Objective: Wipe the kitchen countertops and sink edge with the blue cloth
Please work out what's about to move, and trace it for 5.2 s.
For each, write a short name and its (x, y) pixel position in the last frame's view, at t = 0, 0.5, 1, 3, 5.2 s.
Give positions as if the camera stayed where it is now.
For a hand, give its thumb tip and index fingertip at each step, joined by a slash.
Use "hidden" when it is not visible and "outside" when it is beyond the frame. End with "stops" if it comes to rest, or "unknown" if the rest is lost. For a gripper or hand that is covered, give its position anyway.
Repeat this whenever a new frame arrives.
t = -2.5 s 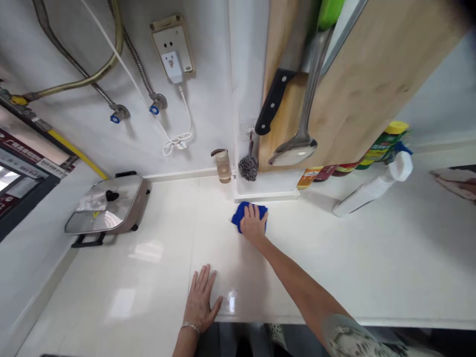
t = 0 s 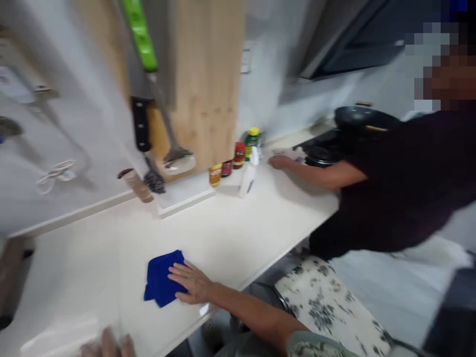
blue cloth: (164, 277) (175, 269) (186, 261) (174, 284) (281, 240)
floral folding chair: (327, 306) (327, 306) (424, 348) (318, 354) hidden
right hand: (176, 297)/(169, 278) outside/(301, 355) outside (307, 318)/(299, 309) (279, 244)/(270, 227)

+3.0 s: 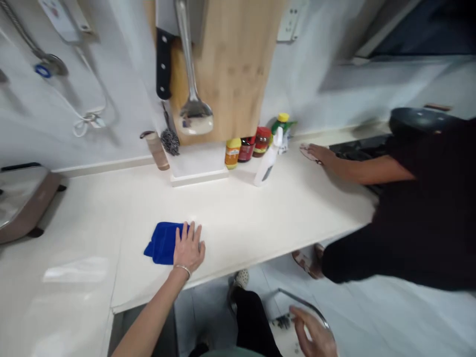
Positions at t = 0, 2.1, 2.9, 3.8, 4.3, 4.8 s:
blue cloth: (167, 243) (285, 234) (207, 265) (168, 287) (210, 241) (119, 310)
right hand: (295, 317)/(288, 305) (282, 237)/(277, 218) (202, 275)/(202, 252) (162, 295)/(154, 277) (200, 246)/(197, 231) (98, 331)/(100, 306)

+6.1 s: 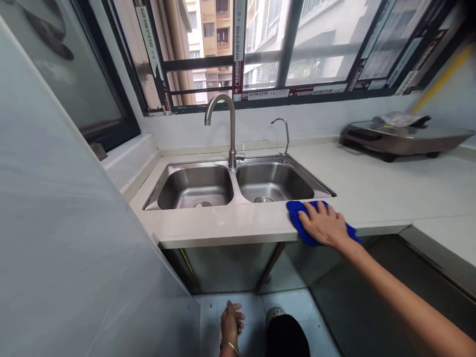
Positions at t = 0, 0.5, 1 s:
blue cloth: (312, 221) (209, 220) (224, 217)
right hand: (299, 213)/(303, 205) (195, 214)/(202, 207) (213, 212)/(212, 203)

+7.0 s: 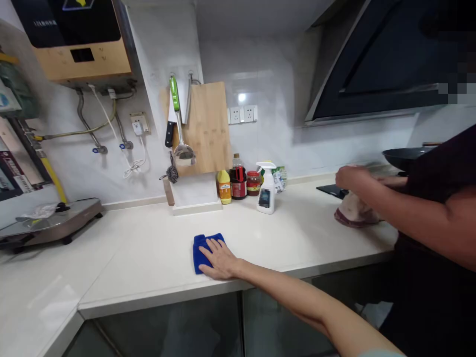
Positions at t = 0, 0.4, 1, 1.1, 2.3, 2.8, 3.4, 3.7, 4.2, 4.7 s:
blue cloth: (207, 253) (254, 265) (194, 249) (179, 245) (115, 301) (200, 241) (164, 230) (161, 223) (160, 218) (75, 276)
right hand: (197, 269)/(199, 248) (257, 282)/(246, 261) (192, 263)/(190, 248) (172, 257)/(174, 242) (112, 322)/(108, 302) (201, 251)/(196, 240) (158, 239)/(160, 229) (153, 230)/(158, 222) (149, 225)/(157, 217) (53, 296)/(65, 277)

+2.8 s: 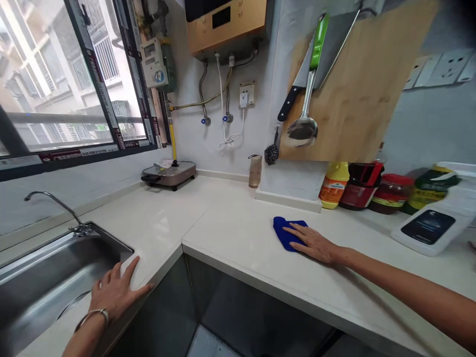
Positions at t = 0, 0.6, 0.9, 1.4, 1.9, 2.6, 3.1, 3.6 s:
blue cloth: (289, 233) (245, 204) (241, 197) (240, 191) (179, 211) (148, 266) (137, 277) (153, 247)
left hand: (148, 280)/(134, 259) (148, 281)/(135, 260) (144, 287)/(134, 261) (145, 294)/(134, 266) (151, 292)/(138, 263) (146, 289)/(145, 267) (165, 279)/(160, 259) (176, 242)/(173, 235)
right hand: (289, 245)/(281, 230) (238, 210)/(240, 201) (233, 200)/(238, 194) (229, 194)/(236, 190) (169, 219)/(174, 209) (154, 273)/(150, 260) (213, 267)/(205, 249) (216, 270)/(209, 252)

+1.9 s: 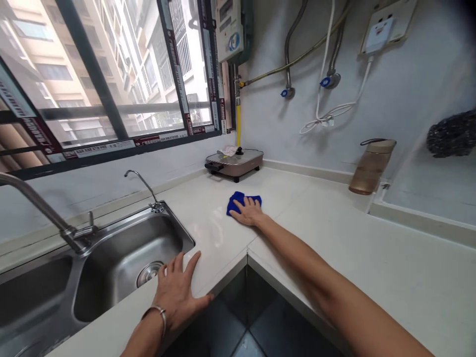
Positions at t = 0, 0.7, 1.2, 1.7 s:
blue cloth: (242, 204) (208, 267) (197, 276) (213, 242)
left hand: (209, 296)/(197, 254) (205, 297)/(205, 266) (226, 292)/(221, 261) (240, 245)/(235, 233)
right hand: (230, 211)/(235, 200) (215, 280)/(209, 258) (293, 302)/(278, 267) (297, 307)/(283, 271)

